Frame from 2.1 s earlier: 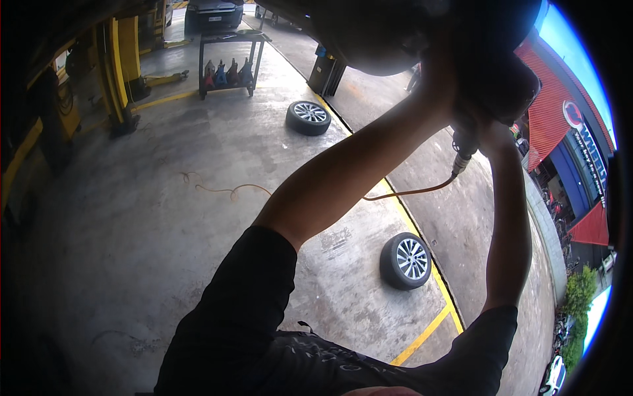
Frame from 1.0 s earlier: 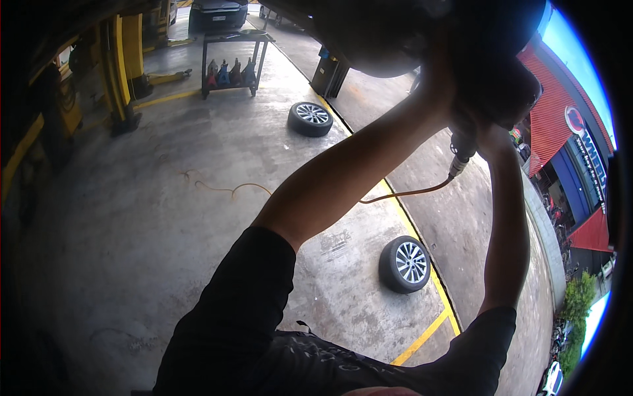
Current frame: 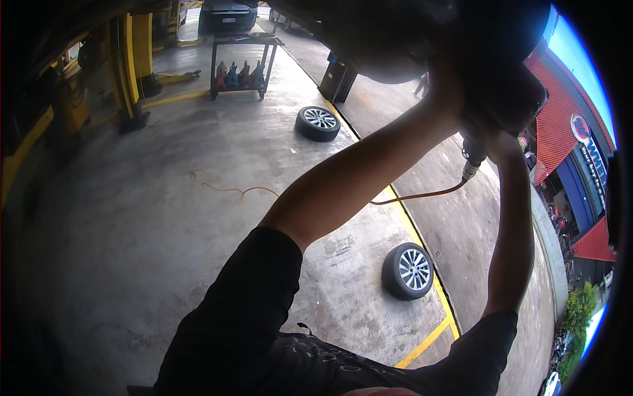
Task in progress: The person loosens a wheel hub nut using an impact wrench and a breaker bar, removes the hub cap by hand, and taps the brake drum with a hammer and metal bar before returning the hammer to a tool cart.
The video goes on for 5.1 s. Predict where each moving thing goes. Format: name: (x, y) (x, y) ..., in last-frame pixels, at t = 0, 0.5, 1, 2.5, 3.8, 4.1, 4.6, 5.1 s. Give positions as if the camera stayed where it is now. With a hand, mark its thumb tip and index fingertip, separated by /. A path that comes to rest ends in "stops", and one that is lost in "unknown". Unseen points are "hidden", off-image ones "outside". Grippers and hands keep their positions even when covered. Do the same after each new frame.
pneumatic impact wrench: (500, 96) (495, 95) (488, 102) (360, 236) (337, 212) (344, 222) (371, 223) (421, 200)
orange coiled air hose: (401, 199) (387, 207) (372, 219) (314, 192) (262, 217) (253, 220) (312, 204) (293, 228)
large steel socket: hidden hidden (423, 21) (251, 268) (236, 286) (247, 280) (271, 266) (295, 251)
left hand: (435, 26)/(477, 27) (444, 28)/(486, 43) (440, 34)/(474, 50) (252, 274)/(248, 273) (242, 288)/(240, 292) (226, 327)/(224, 333) (247, 326)/(243, 330) (285, 233)/(300, 241)
right hand: (459, 104)/(469, 117) (466, 101)/(467, 123) (459, 113)/(464, 140) (354, 224)/(348, 215) (315, 223)/(309, 210) (323, 231)/(319, 218) (352, 225)/(350, 229) (410, 198)/(405, 203)

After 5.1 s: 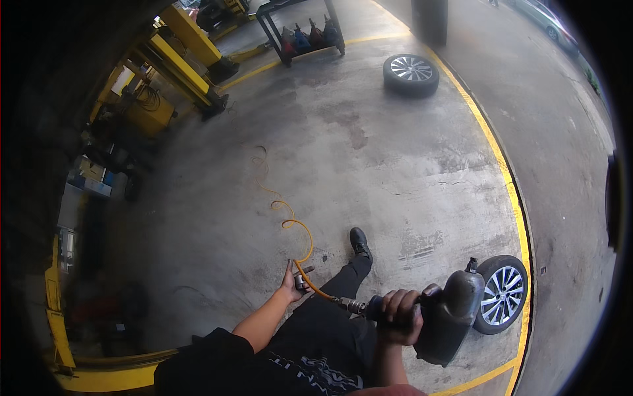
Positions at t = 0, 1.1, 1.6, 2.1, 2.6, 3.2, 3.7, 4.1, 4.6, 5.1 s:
pneumatic impact wrench: (445, 317) (405, 14) (360, 3) (298, 5) (267, 2) (282, 4) stops
orange coiled air hose: (307, 252) (335, 32) (293, 16) (252, 3) (231, 5) (235, 9) (242, 7) (250, 18) (255, 13) (255, 13)
large steel socket: (301, 282) (311, 75) (274, 49) (254, 24) (225, 29) (221, 35) (235, 26) (239, 37) (243, 36) (244, 19)
left hand: (292, 259)/(314, 268) (306, 69)/(311, 72) (272, 47)/(273, 49) (251, 23)/(252, 26) (222, 29)/(223, 30) (220, 33)/(223, 33) (236, 23)/(237, 24) (240, 35)/(242, 34) (242, 35)/(244, 35) (243, 18)/(245, 18)
right hand: (419, 305)/(406, 311) (400, 15)/(397, 17) (352, 6)/(352, 8) (292, 7)/(293, 7) (265, 0)/(264, 1) (279, 1)/(277, 4) (272, 3)/(276, 5) outside (298, 0)/(298, 1) outside

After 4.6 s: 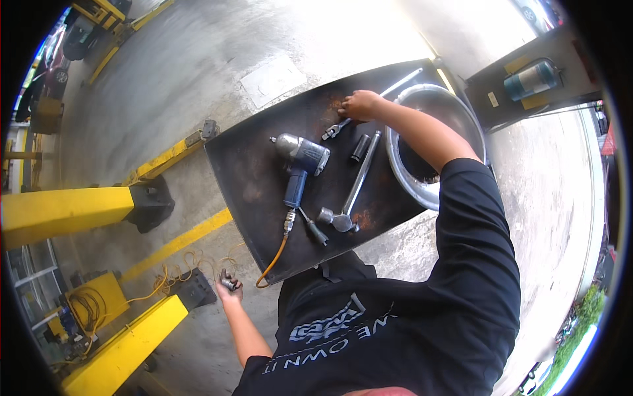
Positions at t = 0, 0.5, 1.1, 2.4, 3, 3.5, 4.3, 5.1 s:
large steel socket: (228, 283) (215, 276) (384, 277) (538, 308) (543, 326) (528, 353) outside outside
long chrome breaker bar: (376, 97) (350, 59) hidden (538, 314) (540, 331) (526, 357) (497, 392) outside
left hand: (217, 276)/(223, 272) (203, 270)/(209, 261) (388, 288)/(382, 258) (543, 305)/(539, 308) (551, 322)/(545, 325) (524, 323)/(522, 321) (492, 388)/(488, 389) outside
right hand: (352, 118)/(346, 113) (321, 59)/(322, 48) unknown

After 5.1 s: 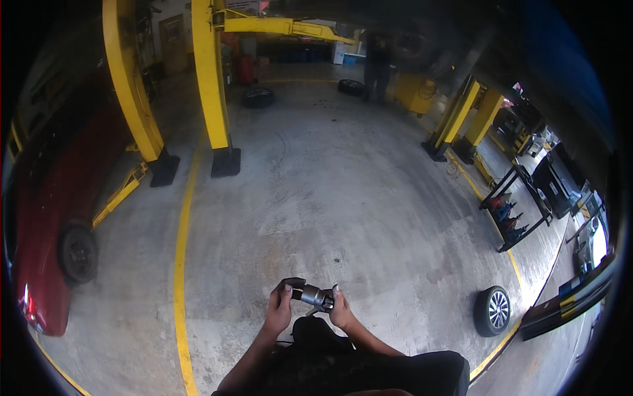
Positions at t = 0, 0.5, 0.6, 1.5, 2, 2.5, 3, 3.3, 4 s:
large steel socket: (311, 295) (300, 225) (300, 215) (323, 150) (407, 40) (422, 39) (425, 39) (426, 39) (418, 36)
long chrome breaker bar: (321, 306) (311, 237) (310, 225) (309, 162) (386, 110) (405, 108) (420, 100) (427, 100) (411, 97)
left hand: (291, 285)/(301, 282) (240, 281)/(236, 284) (226, 291)/(221, 296) (291, 184)/(297, 187) (359, 161)/(356, 178) (398, 165)/(410, 183) (427, 157)/(429, 179) (436, 147)/(439, 165) (402, 149)/(403, 163)
right hand: (336, 286)/(320, 296) (316, 222)/(307, 229) (317, 213)/(308, 221) (329, 156)/(317, 162) (398, 38)/(406, 63) (408, 36)/(428, 43) (412, 43)/(433, 44) (418, 42)/(430, 47) (412, 34)/(423, 42)

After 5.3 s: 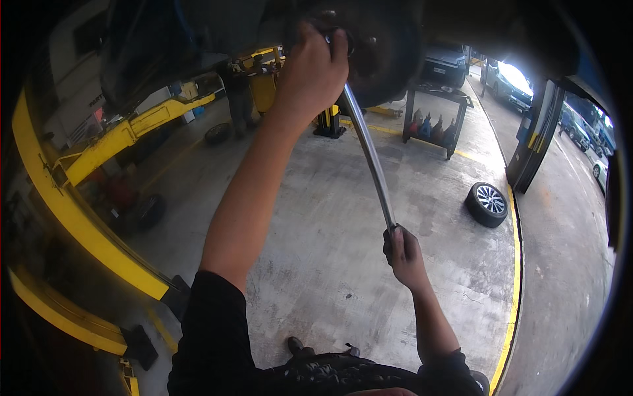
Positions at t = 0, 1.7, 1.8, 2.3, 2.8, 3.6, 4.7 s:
long chrome breaker bar: (368, 150) (294, 125) (285, 133) (274, 132) (275, 128) (273, 130) (268, 126)
left hand: (335, 33)/(314, 34) (328, 165)/(329, 180) (317, 165)/(318, 179) (307, 166)/(304, 176) (307, 165)/(302, 170) (300, 159)/(300, 169) (295, 160)/(293, 166)
right hand: (396, 228)/(390, 247) (307, 212)/(309, 211) (304, 216)/(306, 214) (294, 216)/(298, 213) (288, 212)/(288, 209) (283, 209)/(285, 204) (276, 207)/(280, 201)

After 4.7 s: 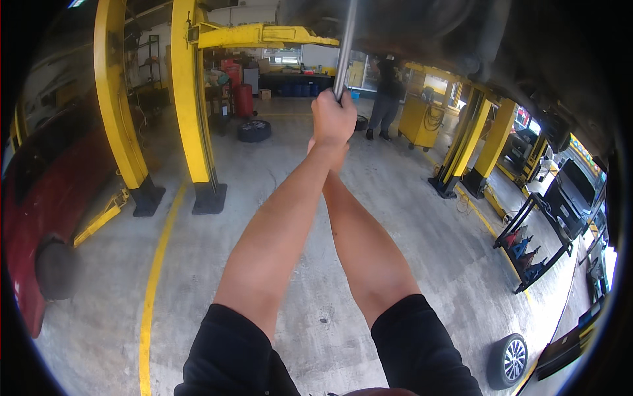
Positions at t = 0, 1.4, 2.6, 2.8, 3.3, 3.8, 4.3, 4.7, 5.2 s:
large steel socket: hidden hidden (306, 22) (302, 177) (353, 382) (459, 339) (498, 344) (509, 308) (523, 257)
long chrome breaker bar: (345, 54) (349, 52) (312, 143) (294, 292) outside outside outside (534, 362) (551, 284)
left hand: (347, 89)/(345, 99) (347, 78)/(345, 91) (298, 15)/(316, 20) (302, 162)/(317, 176) (359, 366)/(350, 384) (468, 333)/(462, 336) (499, 348)/(496, 343) (512, 315)/(505, 312) (526, 260)/(522, 260)
right hand: (312, 138)/(322, 142) (312, 127)/(326, 128) (324, 253)/(329, 281) (295, 366)/(299, 383) outside outside outside (536, 371)/(535, 376) (555, 290)/(553, 295)

